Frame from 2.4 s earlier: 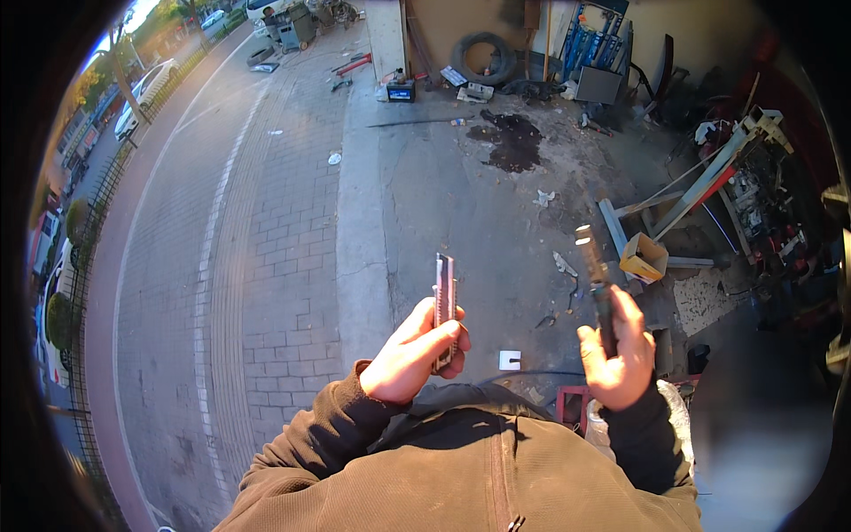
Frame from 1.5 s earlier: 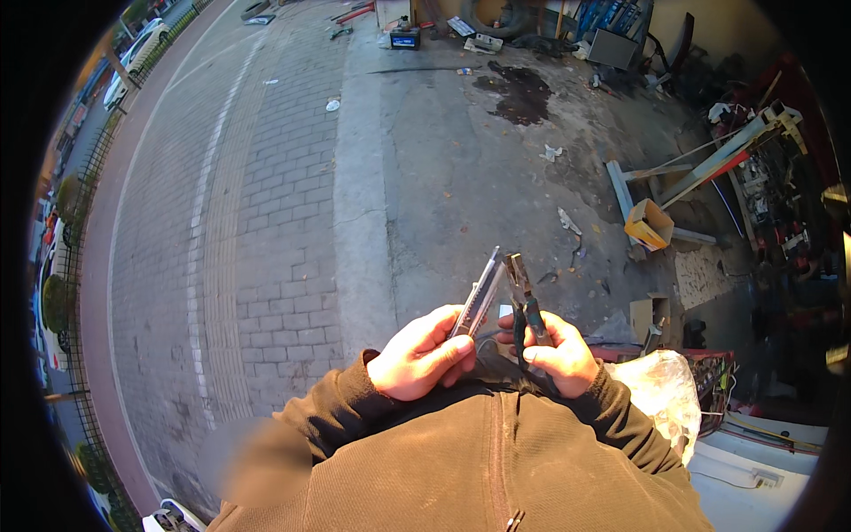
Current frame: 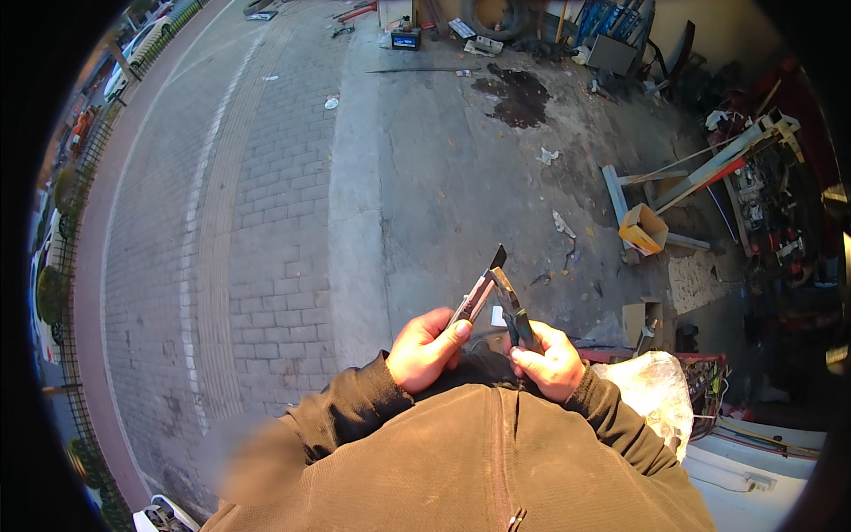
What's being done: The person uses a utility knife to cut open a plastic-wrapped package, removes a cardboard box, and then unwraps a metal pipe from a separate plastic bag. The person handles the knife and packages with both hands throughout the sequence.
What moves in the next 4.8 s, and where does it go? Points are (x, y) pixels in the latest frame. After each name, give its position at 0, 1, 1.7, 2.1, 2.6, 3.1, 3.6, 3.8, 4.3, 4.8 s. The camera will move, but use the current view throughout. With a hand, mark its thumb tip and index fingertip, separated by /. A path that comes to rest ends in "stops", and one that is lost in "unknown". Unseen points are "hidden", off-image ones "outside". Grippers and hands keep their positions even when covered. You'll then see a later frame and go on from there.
utility knife: (475, 297) (365, 325) (359, 323) (361, 322) (365, 317) (369, 318) (356, 320) (346, 318) (338, 281) (446, 297)
green-handled pliers: (512, 309) (430, 290) (416, 307) (417, 306) (421, 304) (423, 307) (413, 323) (422, 305) (449, 308) (564, 342)
left hand: (467, 322)/(463, 342) (368, 344)/(376, 363) (366, 340)/(372, 361) (367, 339)/(374, 359) (367, 336)/(378, 352) (370, 338)/(382, 355) (356, 341)/(371, 356) (348, 338)/(363, 353) (337, 293)/(349, 313) (442, 304)/(438, 316)
right hand: (510, 352)/(508, 349) (443, 340)/(436, 329) (431, 349)/(422, 335) (429, 349)/(425, 335) (430, 345)/(427, 335) (431, 350)/(432, 348) (427, 347)/(417, 335) (443, 345)/(427, 334) (461, 347)/(450, 330) (561, 378)/(576, 381)

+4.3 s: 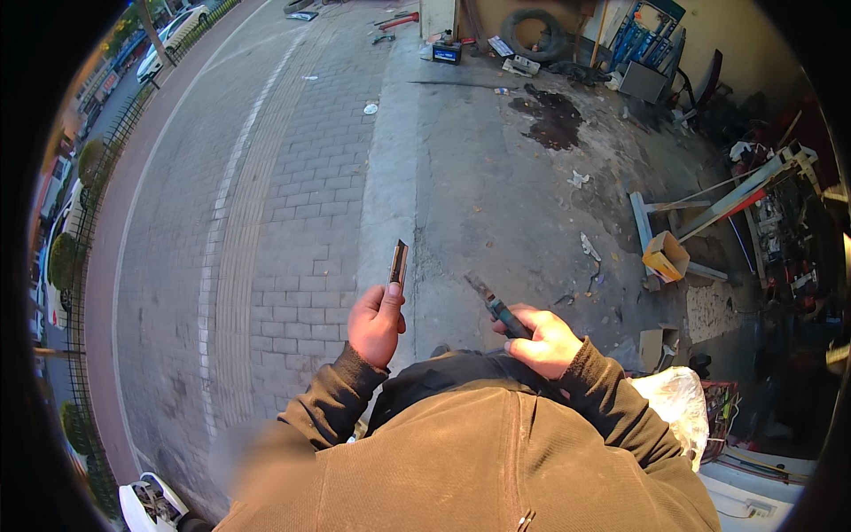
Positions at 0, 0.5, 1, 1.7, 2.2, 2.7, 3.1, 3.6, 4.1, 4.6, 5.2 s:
utility knife: (396, 273) (495, 299) (614, 337) (698, 398) (685, 483) (648, 528) (649, 524) (654, 516) (657, 508) (658, 510) (658, 515)
green-handled pliers: (499, 309) (602, 347) (686, 432) (691, 415) (694, 404) stops
plastic-wrapped package: (669, 410) (669, 410) (669, 410) (669, 410) (669, 410) (673, 480) (660, 477) (664, 477) (661, 476) (665, 480) (665, 482)
left hand: (395, 284)/(402, 305) (491, 305)/(484, 317) (611, 348)/(610, 348) (692, 414)/(695, 408) (681, 486)/(682, 479) (676, 472)/(687, 476) (678, 474)/(682, 474) (681, 478)/(683, 472) (678, 471)/(683, 473) (677, 480)/(679, 478) (679, 480)/(683, 477)
right hand: (511, 344)/(501, 328) (601, 379)/(613, 383) (693, 439)/(692, 445) (718, 425)/(719, 418) (669, 498)/(677, 486) outside/(638, 530) (644, 528)/(641, 530) (649, 521)/(655, 520) stops

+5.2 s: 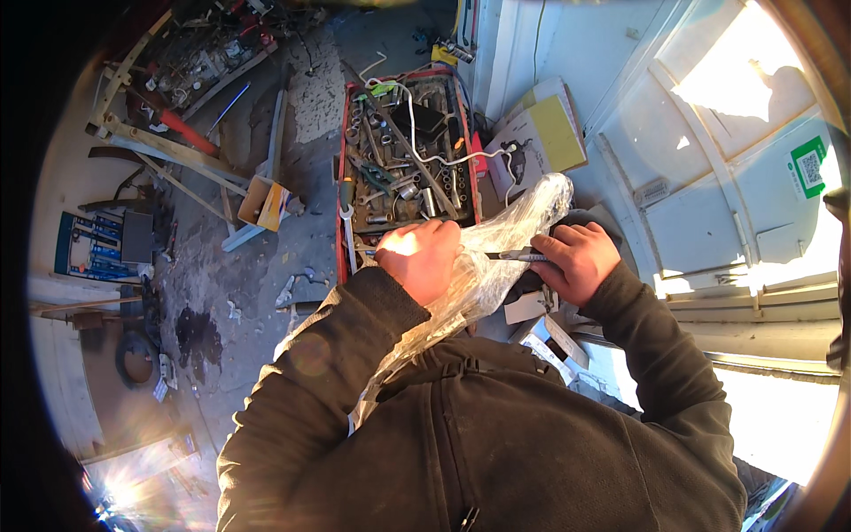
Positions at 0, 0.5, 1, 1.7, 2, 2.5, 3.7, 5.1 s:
utility knife: (524, 257) (523, 249) (529, 246) (522, 241) (517, 241) (535, 239) (538, 248) (559, 249)
plastic-wrapped package: (452, 289) (453, 284) (454, 286) (458, 283) (458, 281) (464, 279) (486, 276) (491, 267)
left hand: (451, 248)/(444, 245) (448, 235)/(439, 232) (441, 228)/(433, 227) (473, 234)/(472, 227) (472, 230)/(468, 227) (473, 224)/(469, 222) (498, 219)/(490, 220) (506, 211)/(507, 192)
right hand: (538, 270)/(537, 245) (536, 262)/(540, 239) (542, 255)/(549, 238) (540, 249)/(539, 233) (535, 247)/(537, 234) (550, 247)/(555, 235) (564, 251)/(556, 242) (573, 265)/(578, 246)

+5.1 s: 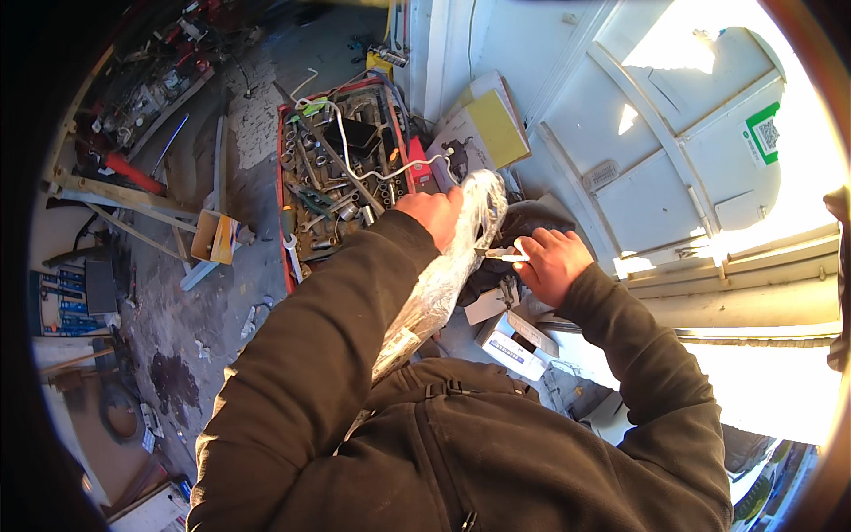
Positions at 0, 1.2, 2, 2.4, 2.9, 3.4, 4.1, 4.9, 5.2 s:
utility knife: (505, 254) (456, 248) (462, 253) (514, 240) (512, 221) (524, 234) (539, 202) (503, 236) (550, 214)
left hand: (447, 222)/(445, 202) (434, 222)/(430, 197) (442, 210)/(434, 207) (439, 202)/(429, 202) (443, 203)/(433, 203) (448, 199)/(437, 206) (450, 202)/(438, 209) (460, 215)/(449, 215) (462, 238)/(460, 204)
right hand: (521, 269)/(524, 248) (445, 270)/(464, 266) (454, 275)/(467, 278) (498, 261)/(505, 264) (512, 249)/(525, 245) (543, 250)/(550, 237) (553, 219)/(565, 209) (522, 253)/(534, 241) (546, 238)/(565, 231)

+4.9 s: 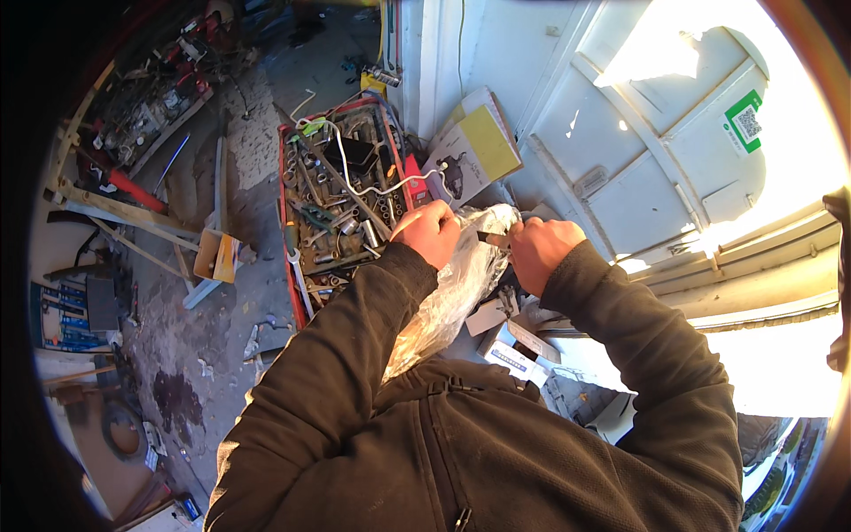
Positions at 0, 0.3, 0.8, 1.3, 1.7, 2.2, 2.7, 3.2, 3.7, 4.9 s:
utility knife: (497, 239) (541, 217) (509, 229) (556, 220) (538, 201) (502, 296) (473, 292) (473, 333) (471, 293) (374, 303)
plastic-wrapped package: (439, 295) (431, 299) (445, 297) (448, 296) (443, 302) (423, 312) (401, 318) (388, 306) (366, 321) (334, 356)
left hand: (456, 222)/(446, 224) (459, 246)/(456, 214) (470, 226)/(456, 228) (453, 222)/(444, 224) (464, 249)/(452, 254) (448, 249)/(436, 243) (370, 314)/(362, 296) (338, 256)/(329, 260) (293, 365)/(274, 345) (296, 399)/(279, 406)
right hand: (516, 254)/(527, 243) (538, 241)/(555, 233) (487, 238)/(494, 234) (543, 229)/(549, 232) (521, 214)/(523, 210) (489, 299)/(490, 303) (465, 306)/(458, 293) (463, 355)/(463, 353) (468, 320)/(458, 321) (374, 318)/(366, 305)

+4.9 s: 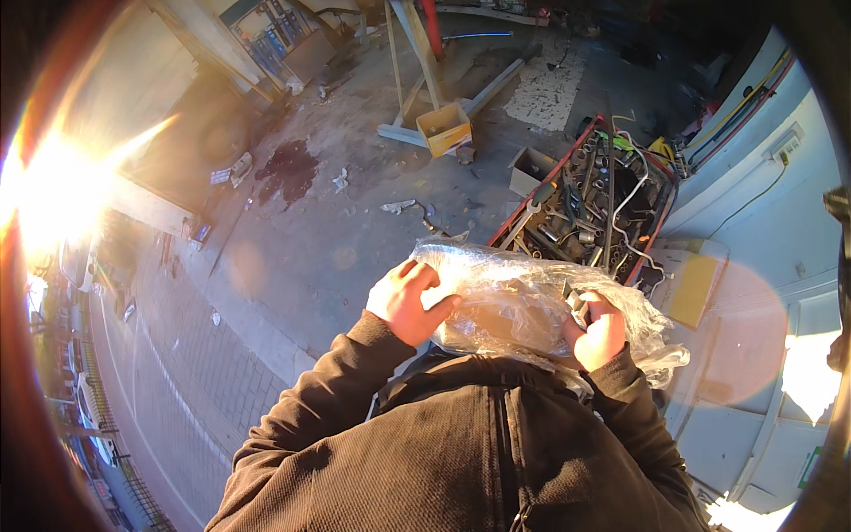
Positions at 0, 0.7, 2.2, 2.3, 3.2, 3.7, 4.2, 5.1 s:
utility knife: (580, 311) (581, 317) (479, 348) (478, 348) (427, 325) (426, 318) (407, 336) (411, 330)
plastic-wrapped package: (519, 309) (510, 309) (538, 325) (539, 326) (521, 317) (515, 317) (510, 319) (511, 325)
left hand: (454, 298)/(435, 287) (469, 275)/(463, 266) (452, 270)/(466, 277) (450, 271)/(466, 279) (453, 297)/(461, 294) (456, 298)/(462, 292) (455, 288)/(451, 279) (442, 277)/(446, 272)
right hand: (567, 319)/(574, 306) (578, 329)/(586, 311) (461, 322)/(474, 342) (463, 323)/(475, 342) (415, 318)/(424, 328) (414, 312)/(418, 326) (396, 335)/(401, 345) (397, 330)/(403, 342)

